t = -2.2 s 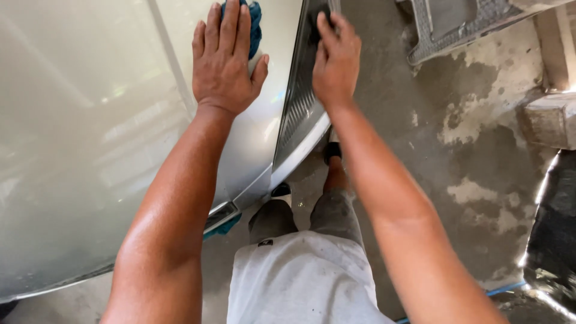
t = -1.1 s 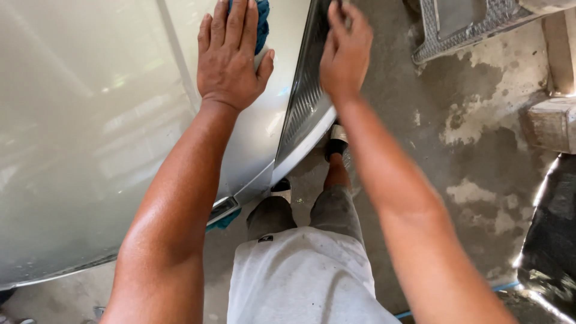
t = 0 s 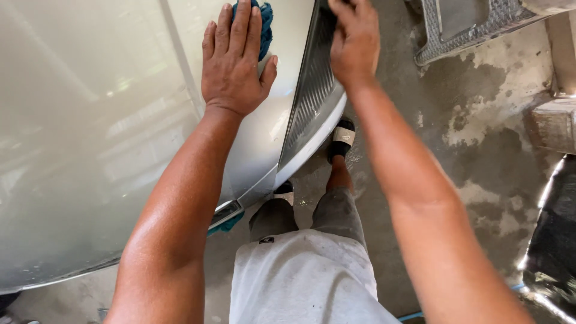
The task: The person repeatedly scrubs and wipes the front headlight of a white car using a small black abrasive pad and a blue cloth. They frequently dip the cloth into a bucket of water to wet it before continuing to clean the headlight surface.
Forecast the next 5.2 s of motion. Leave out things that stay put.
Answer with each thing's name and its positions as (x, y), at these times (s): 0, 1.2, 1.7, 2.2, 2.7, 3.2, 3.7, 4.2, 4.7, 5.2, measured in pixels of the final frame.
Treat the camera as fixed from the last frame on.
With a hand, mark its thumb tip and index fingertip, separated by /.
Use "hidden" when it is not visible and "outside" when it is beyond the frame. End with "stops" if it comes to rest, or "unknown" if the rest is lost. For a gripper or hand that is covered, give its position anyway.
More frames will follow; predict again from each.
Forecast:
small blue cloth: (256, 29) (298, 62) (326, 78) (306, 88) (230, 172) (337, 234) (488, 224) (559, 186) outside outside
black abrasive pad: (333, 14) (322, 153) (359, 144) (400, 114) (374, 161) (356, 253) (516, 255) outside outside outside
left hand: (271, 56)/(253, 8) (307, 94)/(299, 45) (318, 102)/(331, 66) (340, 100)/(341, 78) (273, 179)/(278, 166) (330, 234)/(340, 218) (473, 222)/(491, 208) (561, 186)/(564, 175) outside outside
right hand: (342, 27)/(332, 1) (331, 150)/(327, 136) (364, 144)/(354, 127) (402, 109)/(397, 98) (377, 157)/(372, 140) (358, 253)/(353, 233) (517, 250)/(521, 237) outside outside outside

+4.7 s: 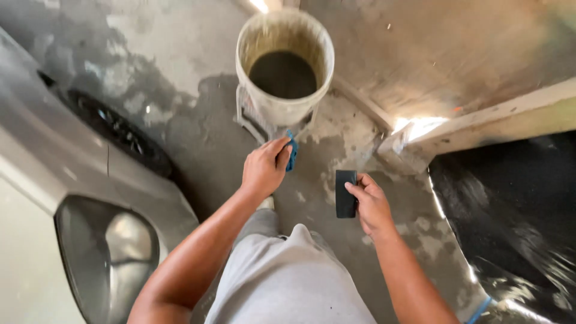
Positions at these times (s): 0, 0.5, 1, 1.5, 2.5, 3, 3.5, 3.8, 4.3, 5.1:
small blue cloth: (290, 153) (281, 103) (282, 120) (271, 67) (292, 10) (288, 66) (302, 3) (288, 33) (288, 82) (285, 25)
black abrasive pad: (346, 193) (308, 99) (258, 101) (272, 106) (279, 51) (287, 89) (283, 61) (307, 61) (285, 89) (292, 51)
left hand: (289, 148)/(287, 139) (309, 109)/(308, 102) (259, 102)/(263, 101) (274, 105)/(264, 105) (290, 53)/(280, 48) (288, 87)/(279, 87) (288, 68)/(278, 64) (295, 49)/(292, 43) (285, 88)/(276, 89) (291, 45)/(283, 40)
right hand: (347, 180)/(345, 174) (314, 89)/(311, 84) (278, 113)/(270, 115) (278, 61)/(275, 60) outside (289, 57)/(288, 54) outside (278, 23)/(277, 28) (299, 84)/(287, 77) (274, 22)/(274, 27)

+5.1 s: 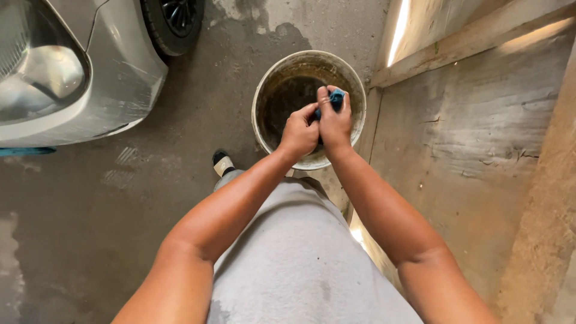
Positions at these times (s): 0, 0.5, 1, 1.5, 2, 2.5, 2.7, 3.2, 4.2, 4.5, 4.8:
small blue cloth: (332, 102) (322, 116) (252, 78) (113, 64) (2, 35) outside (26, 99) outside outside outside outside
black abrasive pad: (317, 121) (306, 124) (251, 98) (127, 86) (48, 94) (87, 105) (91, 117) (76, 123) (7, 71) outside (7, 102)
left hand: (321, 118)/(323, 106) (306, 126)/(308, 113) (248, 99)/(252, 86) (129, 89)/(127, 75) (47, 94)/(45, 94) (85, 104)/(83, 107) (90, 116)/(89, 122) (81, 122)/(74, 130) (5, 42)/(15, 76) outside/(3, 102) outside/(12, 107)
right hand: (325, 90)/(326, 91) (318, 98)/(314, 104) (235, 85)/(256, 56) (111, 73)/(110, 53) (28, 51)/outside (14, 91)/outside (42, 92)/(34, 107) (14, 90)/outside outside outside outside

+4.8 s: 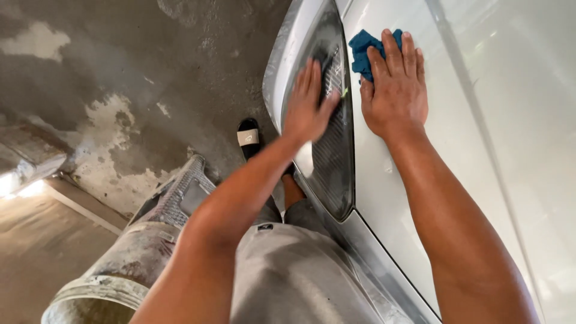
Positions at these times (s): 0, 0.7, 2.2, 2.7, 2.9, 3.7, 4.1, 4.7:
black abrasive pad: (316, 67) (328, 55) (328, 34) (329, 33) (331, 98) (329, 32) (304, 121) (297, 90)
left hand: (338, 89)/(315, 58) (348, 84)/(324, 52) (357, 63)/(334, 32) (355, 53)/(330, 30) (359, 146)/(334, 101) (354, 54)/(329, 28) (330, 150)/(301, 116) (314, 93)/(295, 76)
right hand: (365, 80)/(374, 47) (361, 85)/(369, 62) (363, 84)/(369, 54) stops

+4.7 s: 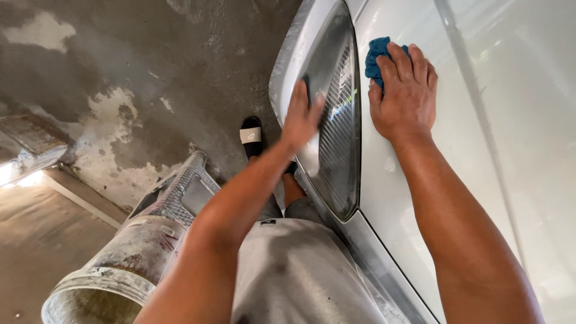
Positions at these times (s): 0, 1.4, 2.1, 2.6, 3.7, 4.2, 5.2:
small blue cloth: (381, 59) (381, 57) (388, 38) (390, 31) stops
black abrasive pad: (305, 90) (327, 115) (343, 33) (340, 20) (344, 12) (343, 15) (332, 33)
left hand: (322, 94)/(303, 76) (357, 149)/(327, 112) (359, 47)/(339, 26) (354, 27)/(336, 18) (366, 14)/(339, 8) (366, 20)/(337, 13) (356, 38)/(327, 27)
right hand: (374, 84)/(381, 59) (373, 81)/(382, 59) (381, 63)/(386, 35) (381, 58)/(390, 31) stops

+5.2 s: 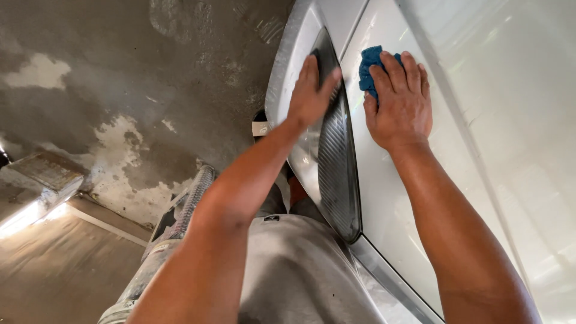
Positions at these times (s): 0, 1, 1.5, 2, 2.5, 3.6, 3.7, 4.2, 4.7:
small blue cloth: (373, 68) (372, 68) (371, 68) (372, 68) (371, 69) (371, 69) (370, 69) (310, 52) (310, 49)
black abrasive pad: (316, 65) (324, 83) (322, 76) (324, 80) (327, 92) (325, 60) (325, 44) (308, 147) (309, 153)
left hand: (339, 71)/(310, 56) (354, 115)/(327, 79) (349, 101)/(322, 72) (352, 109)/(326, 76) (360, 113)/(326, 85) (353, 71)/(322, 53) (348, 39)/(325, 36) (320, 170)/(306, 143) (327, 180)/(309, 151)
right hand: (368, 95)/(374, 67) (366, 93)/(372, 65) (366, 92)/(371, 64) (365, 93)/(371, 66) (365, 95)/(372, 67) (365, 96)/(371, 68) (365, 95)/(371, 68) (305, 76)/(310, 58) (312, 64)/(314, 47)

